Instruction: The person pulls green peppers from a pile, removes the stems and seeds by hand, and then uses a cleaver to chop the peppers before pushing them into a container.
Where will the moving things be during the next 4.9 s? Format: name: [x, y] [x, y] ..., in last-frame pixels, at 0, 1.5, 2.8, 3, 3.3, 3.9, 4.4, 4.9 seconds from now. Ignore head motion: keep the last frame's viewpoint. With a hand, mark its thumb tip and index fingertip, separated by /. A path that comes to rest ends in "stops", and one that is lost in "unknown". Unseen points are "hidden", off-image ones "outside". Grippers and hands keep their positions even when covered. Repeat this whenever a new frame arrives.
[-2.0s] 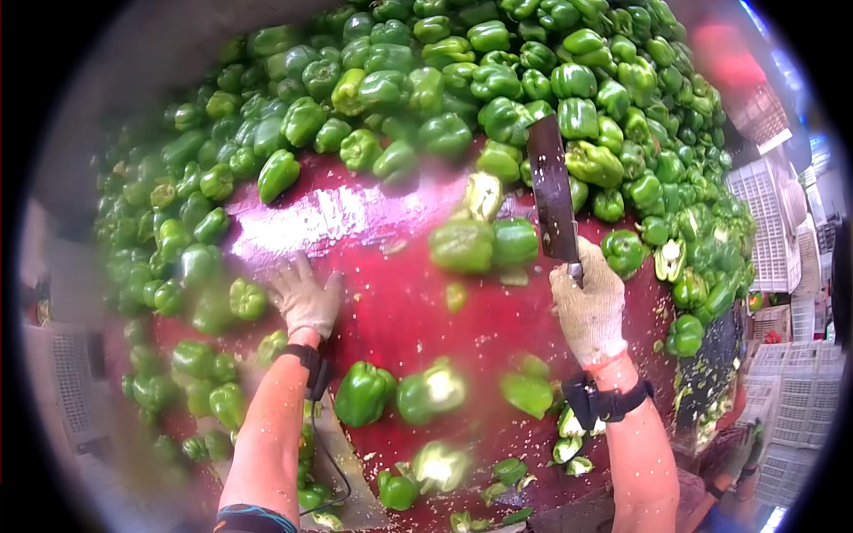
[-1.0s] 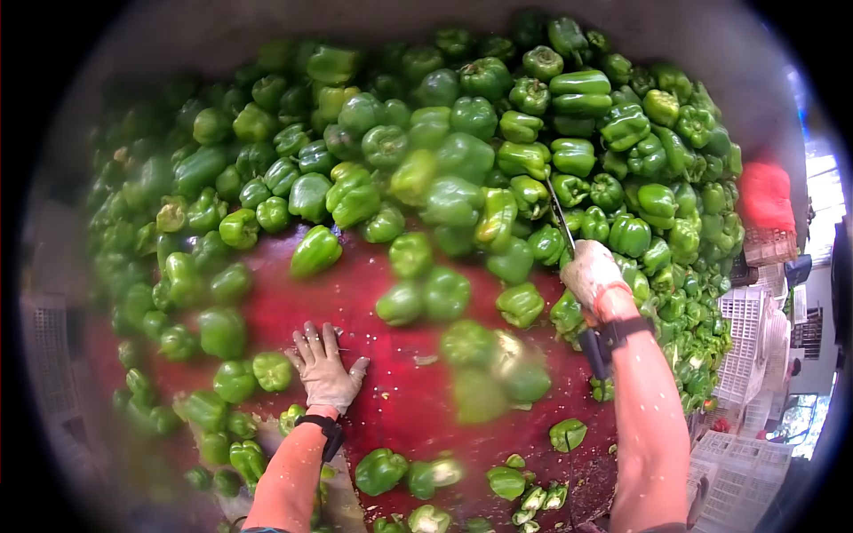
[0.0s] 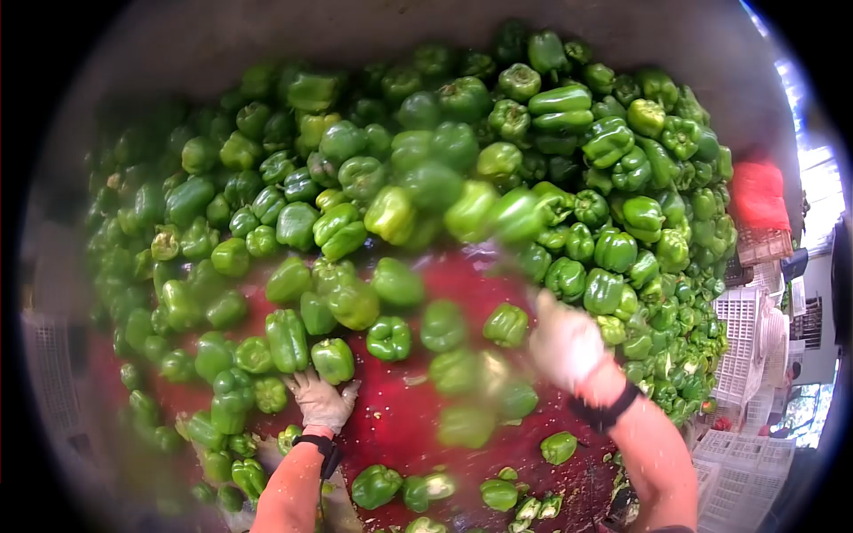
cleaver: [520, 273] [411, 316] [394, 275] [384, 296] [369, 373] [341, 482] [456, 485] [493, 464]
broken pepper with white core: [493, 369] [493, 369] [493, 369] [493, 369] [493, 369] [493, 369] [493, 369] [468, 401]
green bell pepper: hidden hidden hidden hidden hidden [493, 482] [493, 482] [534, 480]
light green bell pepper: [389, 215] [356, 298] [349, 311] [336, 322] [300, 359] [280, 412] stops
green bell pepper: hidden [481, 274] [360, 388] [361, 385] [357, 400] [337, 505] hidden hidden
left hand: [357, 385]/[325, 357] [356, 385]/[318, 353] [349, 391]/[316, 358] [351, 387]/[329, 357] [344, 393]/[332, 381] [302, 493]/[301, 478] [347, 524]/[346, 513] [447, 507]/[448, 472]
right hand: [541, 328]/[542, 313] [449, 353]/[446, 337] [430, 319]/[433, 306] [418, 344]/[420, 331] [399, 413]/[398, 402] [379, 502]/[379, 491] [476, 519]/[481, 507] [509, 494]/[510, 484]

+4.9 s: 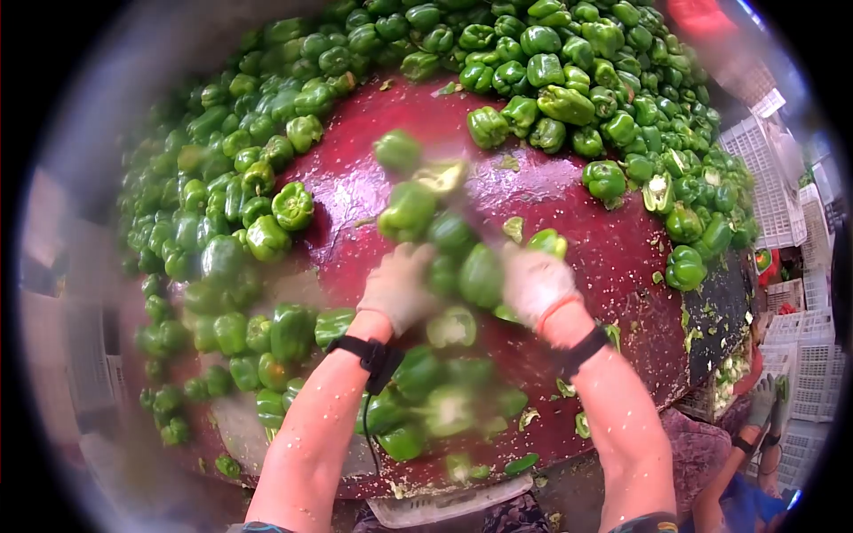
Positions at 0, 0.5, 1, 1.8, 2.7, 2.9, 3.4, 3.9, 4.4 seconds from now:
cleaver: [477, 220] [437, 305] [392, 312] [350, 196] [506, 388] [516, 395] [534, 425] [557, 451] [568, 459]
broken pepper with white core: [440, 177] [387, 180] stops
green bell pepper: [545, 247] [494, 297] [494, 297] [368, 229] [467, 255] stops
left hand: [438, 308]/[429, 252] [389, 365]/[374, 326] [314, 365]/[281, 325] [232, 382]/[221, 370] [236, 383]/[223, 370] [234, 382]/[223, 369] [430, 457]/[435, 442] [469, 421]/[465, 403] [464, 382]/[419, 347]
right hand: [518, 273]/[518, 265] [481, 355]/[481, 335] [458, 354]/[455, 331] [385, 218]/[379, 202] [479, 454]/[484, 437] [487, 452]/[494, 435] [502, 477]/[509, 461] [520, 499]/[529, 480] [532, 506]/[536, 497]

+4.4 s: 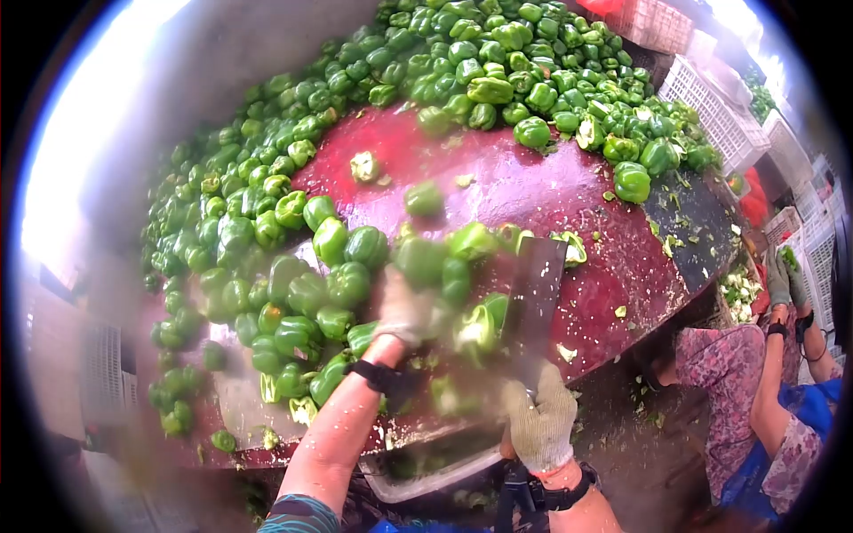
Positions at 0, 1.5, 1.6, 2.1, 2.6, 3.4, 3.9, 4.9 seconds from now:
cleaver: [534, 309] [440, 274] [440, 284] [426, 327] [407, 327] [429, 375] [408, 408] [458, 324]
left hand: [432, 289]/[390, 265] [344, 306]/[345, 290] [344, 330]/[344, 316] [392, 348]/[385, 344] [387, 346]/[380, 334] [341, 374]/[328, 354] [331, 378]/[327, 358] [318, 287]/[315, 277]
right hand: [516, 386]/[519, 375] [446, 324]/[450, 326] [451, 342]/[454, 343] [439, 403]/[457, 392] [430, 386]/[436, 376] [434, 429]/[441, 425] [415, 447]/[426, 441] [456, 390]/[467, 388]

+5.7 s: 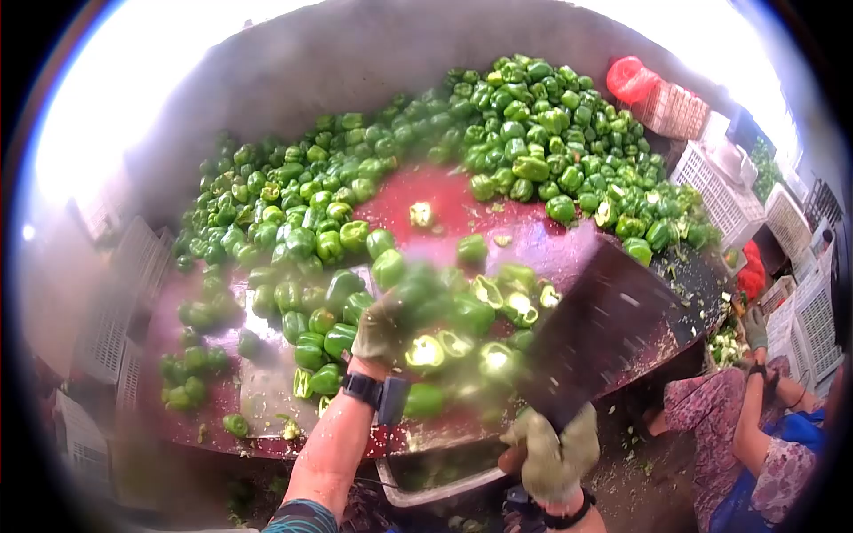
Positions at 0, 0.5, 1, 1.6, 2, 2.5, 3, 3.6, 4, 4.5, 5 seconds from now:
cleaver: [596, 333] [489, 317] [493, 319] [482, 305] [486, 319] [485, 314] [501, 313] [483, 311] [492, 299] [472, 299] [459, 330]
green bell pepper: [389, 268] [389, 268] [389, 268] [389, 268] [389, 268] [387, 252] [412, 268] hidden hidden hidden hidden
green bell pepper: [419, 279] [419, 279] [422, 279] [454, 285] hidden hidden hidden hidden hidden hidden hidden
left hand: [396, 301]/[417, 286] [364, 288]/[358, 271] [430, 284]/[430, 269] [448, 298]/[447, 269] [366, 280]/[360, 260] [400, 260]/[381, 249] [399, 265]/[404, 253] [340, 295]/[341, 273] [369, 322]/[369, 296] [372, 312]/[374, 285] [371, 303]/[351, 253]
right hand: [535, 417]/[534, 390] [489, 366]/[495, 359] [493, 370]/[498, 354] [479, 370]/[482, 357] [488, 364]/[496, 356] [486, 365]/[494, 358] [496, 373]/[501, 368] [485, 359]/[500, 352] [490, 349]/[502, 345] [471, 355]/[480, 349] [461, 370]/[472, 363]

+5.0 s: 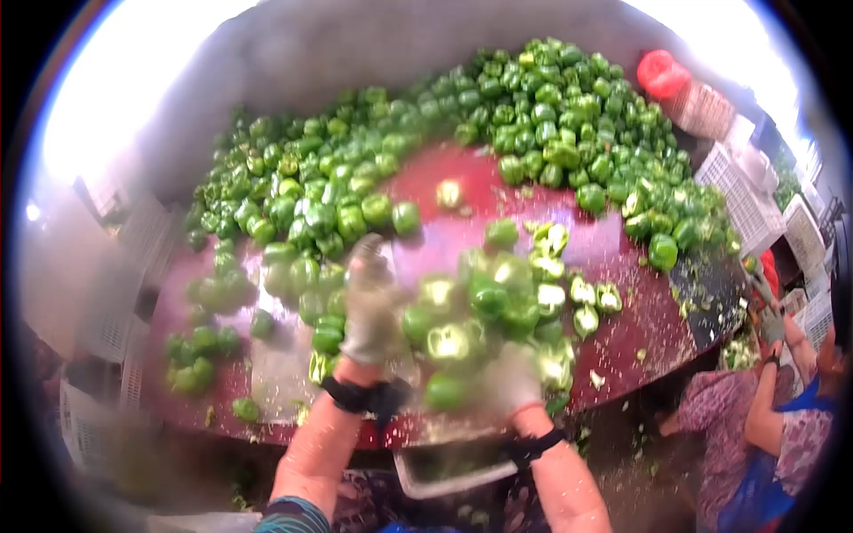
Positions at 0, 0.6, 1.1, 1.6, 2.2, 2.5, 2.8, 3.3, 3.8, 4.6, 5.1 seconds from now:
cleaver: [490, 320] [497, 304] [516, 311] [510, 304] [514, 307] [504, 318] [437, 365] [408, 370] [409, 360] [427, 347] [444, 313]
green bell pepper: [366, 326] [366, 326] [366, 326] [366, 326] [366, 326] [366, 326] [366, 326] [366, 326] [366, 326] [379, 329] [422, 297]
left hand: [407, 289]/[385, 233] [433, 331]/[430, 305] [450, 327]/[443, 290] [411, 313]/[407, 289] [487, 322]/[481, 302] [454, 331]/[449, 306] [402, 377]/[397, 366] [408, 376]/[398, 364] [417, 377]/[399, 360] [386, 333]/[372, 314] [410, 331]/[376, 265]
right hand: [491, 362]/[502, 354] [498, 354]/[511, 348] [511, 375]/[518, 367] [508, 356]/[521, 351] [515, 356]/[526, 354] [507, 373]/[518, 370] [453, 420]/[465, 413] [433, 425]/[442, 415] [426, 407]/[432, 399] [441, 394]/[453, 389] [454, 374]/[464, 361]

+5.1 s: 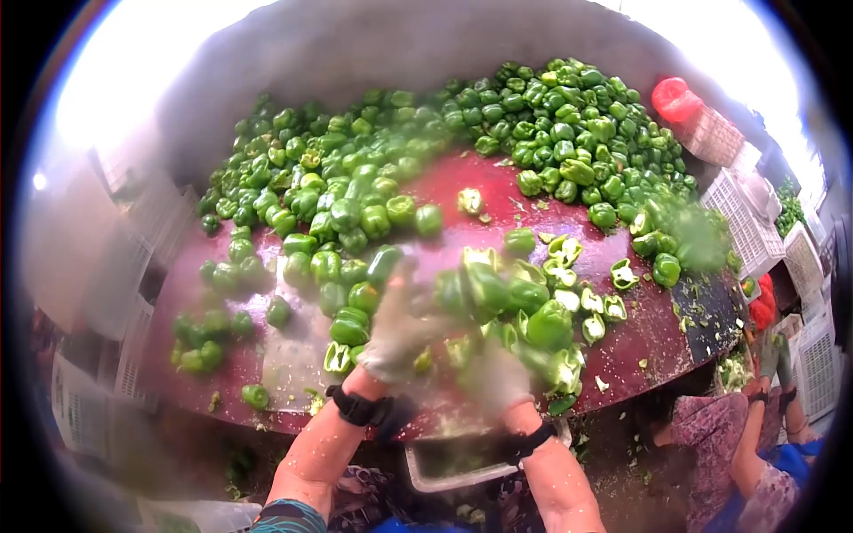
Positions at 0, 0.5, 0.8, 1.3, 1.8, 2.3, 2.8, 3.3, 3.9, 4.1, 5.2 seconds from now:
cleaver: [472, 309] [505, 317] [504, 323] [496, 324] [492, 305] [508, 306] [500, 310] [488, 309] [496, 313] stops
dark green bell pepper: [385, 265] [389, 263] [396, 267] [404, 284] [468, 274] hidden hidden hidden hidden hidden hidden
left hand: [450, 320]/[418, 258] [386, 262]/[379, 243] [407, 273]/[383, 248] [414, 285]/[409, 269] [457, 300]/[442, 245] [346, 295]/[341, 287] [348, 333]/[339, 309] [456, 289]/[444, 252] [379, 376]/[364, 349] [378, 364]/[370, 342] [342, 293]/[327, 284]
right hand: [479, 367]/[487, 356] [507, 373]/[512, 367] [505, 375]/[514, 375] [499, 377]/[509, 374] [484, 360]/[495, 339] [504, 359]/[511, 357] [496, 365]/[502, 362] [477, 357]/[496, 325] [495, 365]/[503, 361] [488, 366]/[497, 363] [496, 365]/[500, 361]

